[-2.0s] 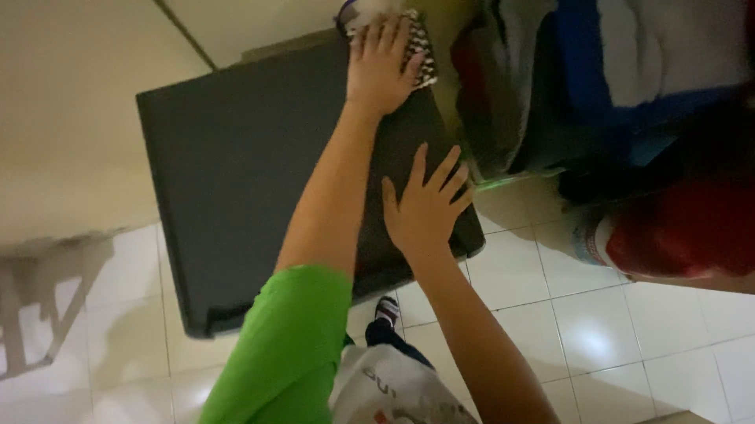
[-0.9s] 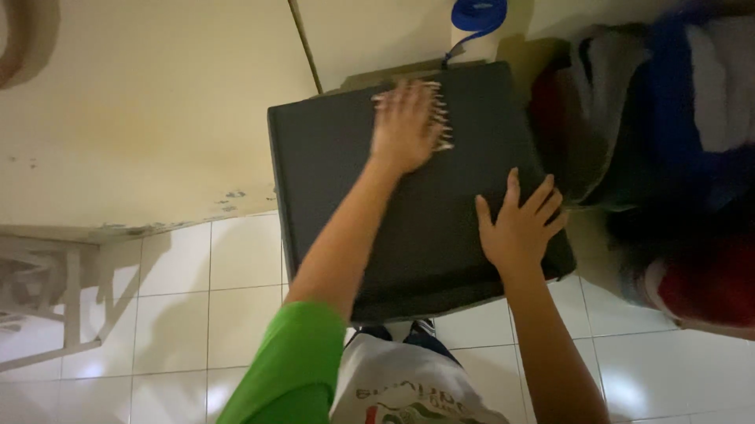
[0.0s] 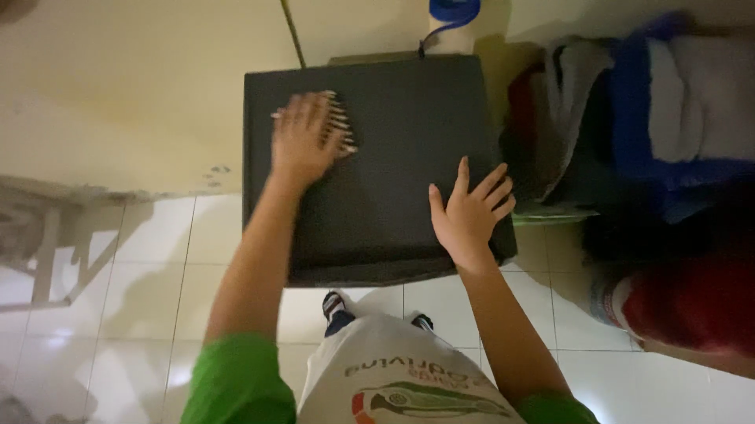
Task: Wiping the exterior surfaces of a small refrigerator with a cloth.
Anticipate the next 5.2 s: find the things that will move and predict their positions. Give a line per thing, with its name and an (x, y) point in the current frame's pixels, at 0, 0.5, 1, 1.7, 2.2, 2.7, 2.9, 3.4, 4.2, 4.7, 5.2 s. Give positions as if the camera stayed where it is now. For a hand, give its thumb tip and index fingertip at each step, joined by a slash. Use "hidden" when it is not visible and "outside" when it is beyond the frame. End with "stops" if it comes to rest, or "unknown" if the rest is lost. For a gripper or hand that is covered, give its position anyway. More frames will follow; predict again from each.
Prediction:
black and white checkered cloth: (316, 125) (365, 137) (423, 168) (291, 182) (463, 155) (388, 151) (317, 159) (272, 270) (468, 230) (448, 112) (340, 106)
left hand: (341, 133)/(326, 96) (388, 143)/(372, 108) (396, 152)/(409, 139) (248, 201)/(239, 173) (221, 193)/(216, 171) (200, 191)/(234, 162) (201, 200)/(242, 167) (232, 211)/(244, 178) (423, 234)/(415, 197) (415, 235)/(401, 194) (407, 246)/(387, 205)
right hand: (433, 188)/(467, 160) (460, 181)/(503, 155) (436, 167)/(447, 140) (278, 202)/(270, 165) (442, 167)/(451, 130) (368, 165)/(370, 125) (298, 177)/(297, 136) (265, 311)/(255, 268) (460, 239)/(471, 199) (442, 116)/(451, 82) (330, 110)/(325, 77)

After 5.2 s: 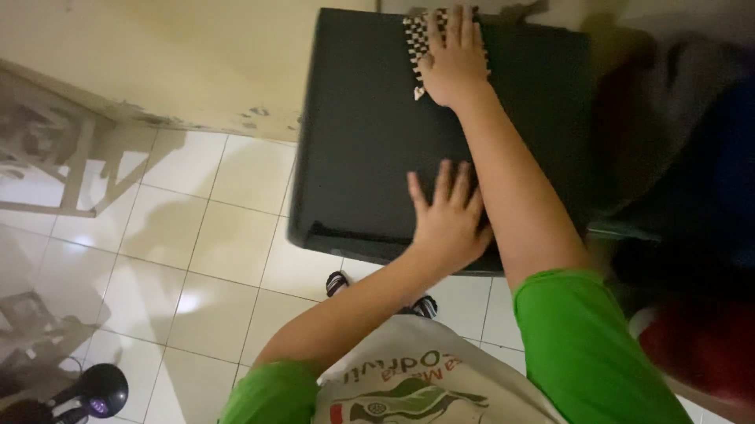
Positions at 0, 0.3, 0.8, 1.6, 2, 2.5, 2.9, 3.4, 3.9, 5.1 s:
black and white checkered cloth: (444, 49) (393, 57) (536, 71) (463, 65) (353, 74) (495, 94) (581, 106) (476, 101) (369, 111) (470, 124)
left hand: (492, 225)/(479, 175) (443, 236)/(450, 199) (386, 202)/(375, 157) (327, 170)/(315, 139) (356, 177)/(329, 142) (361, 167)/(340, 137) (342, 160)/(321, 132) (363, 171)/(335, 143) (354, 175)/(335, 143) (303, 168)/(318, 137)
right hand: (432, 52)/(436, 10) (372, 59)/(371, 20) (510, 70)/(534, 30) (435, 66)/(454, 28) (323, 88)/(338, 39) (466, 99)/(501, 56) (556, 107)/(599, 69) (445, 105)/(471, 63) (349, 120)/(351, 86) (440, 126)/(456, 89)

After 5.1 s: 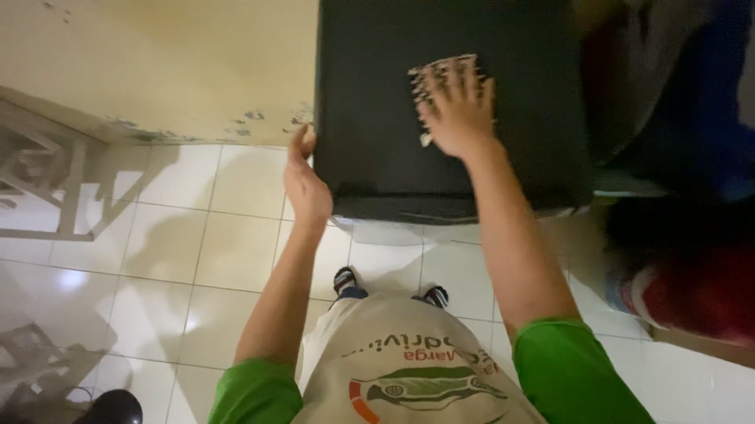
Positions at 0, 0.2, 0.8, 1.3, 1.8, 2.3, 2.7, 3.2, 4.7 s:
black and white checkered cloth: (449, 95) (367, 106) (475, 114) (557, 123) (388, 125) (376, 177) (524, 174) (533, 108) (529, 40)
left hand: (295, 154)/(304, 124) (316, 158)/(313, 127) (330, 155)/(321, 125) (283, 139)/(287, 102) (268, 140)/(296, 106) (328, 101)/(333, 83) (459, 141)/(445, 111) (468, 162)/(455, 123) (390, 118)/(352, 88)
right hand: (421, 101)/(431, 64) (343, 118)/(347, 80) (445, 129)/(453, 88) (536, 134)/(547, 92) (373, 142)/(364, 106) (362, 214)/(349, 183) (495, 198)/(502, 160) (516, 114)/(528, 77) (500, 48)/(513, 12)

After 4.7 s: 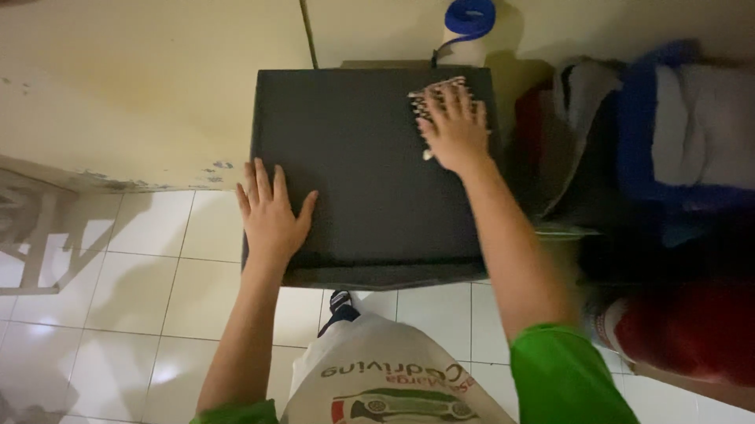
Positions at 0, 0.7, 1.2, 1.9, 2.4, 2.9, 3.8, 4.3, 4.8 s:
black and white checkered cloth: (445, 114) (399, 126) (275, 139) (466, 139) (326, 150) (309, 153) (442, 156) (288, 169) (402, 148)
left hand: (310, 194)/(273, 167) (308, 196)/(271, 170) (309, 208)/(281, 180) (282, 199)/(244, 172) (283, 215)/(243, 175) (260, 212)/(236, 182) (247, 201)/(240, 185) (272, 216)/(261, 198) (256, 207)/(249, 194)
right hand: (418, 122)/(428, 89) (373, 138)/(375, 108) (259, 153)/(256, 127) (441, 144)/(459, 113) (304, 166)/(305, 130) (295, 172)/(297, 134) (419, 159)/(433, 127) (270, 185)/(264, 153) (388, 155)/(391, 123)

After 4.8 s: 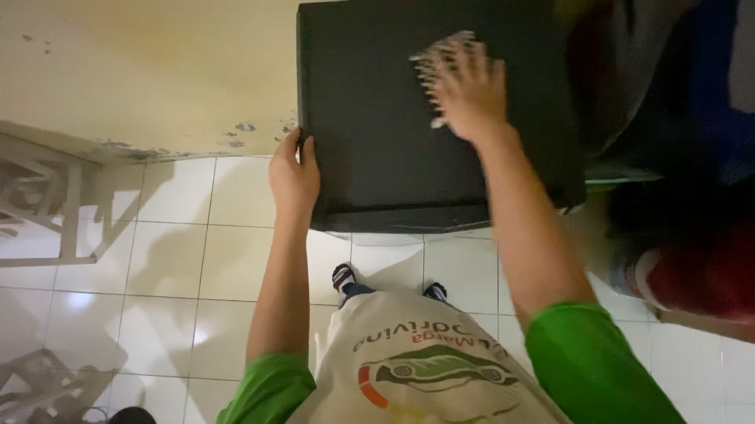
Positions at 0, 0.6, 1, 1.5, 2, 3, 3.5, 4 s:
black and white checkered cloth: (452, 75) (522, 69) (379, 79) (346, 93) (522, 81) (340, 127) (485, 112) (523, 98)
left hand: (307, 139)/(298, 128) (285, 136)/(282, 128) (311, 141)/(307, 133) (311, 142)/(305, 130) (285, 133)/(281, 124) (296, 157)/(300, 137) (275, 146)/(285, 125) (254, 127)/(264, 113)
right hand: (437, 84)/(440, 49) (499, 75)/(514, 42) (361, 95)/(363, 57) (330, 121)/(328, 79) (491, 94)/(508, 57) (317, 155)/(307, 119) (456, 132)/(463, 94) (496, 108)/(511, 73)

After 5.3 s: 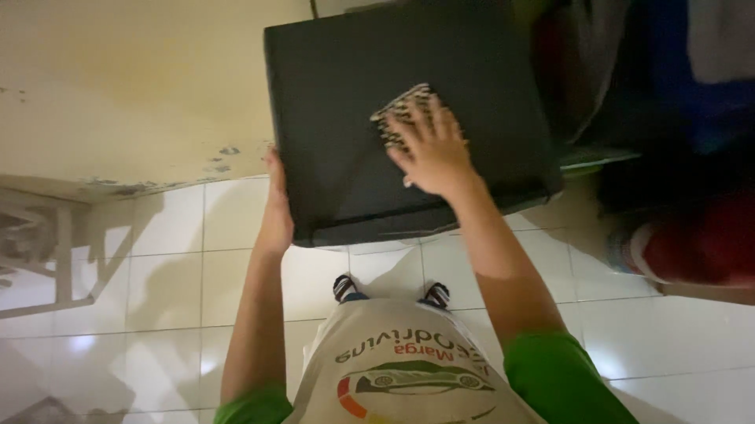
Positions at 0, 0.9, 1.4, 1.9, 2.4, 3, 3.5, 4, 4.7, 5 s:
black and white checkered cloth: (414, 128) (386, 133) (329, 202) (498, 157) (500, 166) (316, 195) (324, 132) (332, 46) (325, 200) (346, 208)
left hand: (272, 190)/(264, 150) (254, 203)/(272, 161) (241, 164)/(279, 137) (364, 190)/(348, 159) (352, 177)/(339, 156) (336, 208)/(324, 176) (326, 132)/(293, 110) (334, 48)/(301, 27) (338, 217)/(313, 181) (382, 223)/(360, 192)
right hand: (390, 154)/(391, 118) (363, 165)/(363, 121) (310, 243)/(292, 212) (470, 186)/(470, 150) (479, 200)/(476, 176) (344, 201)/(334, 160) (398, 156)/(397, 137) (391, 166)/(400, 130) (407, 154)/(401, 141) (458, 154)/(461, 143)

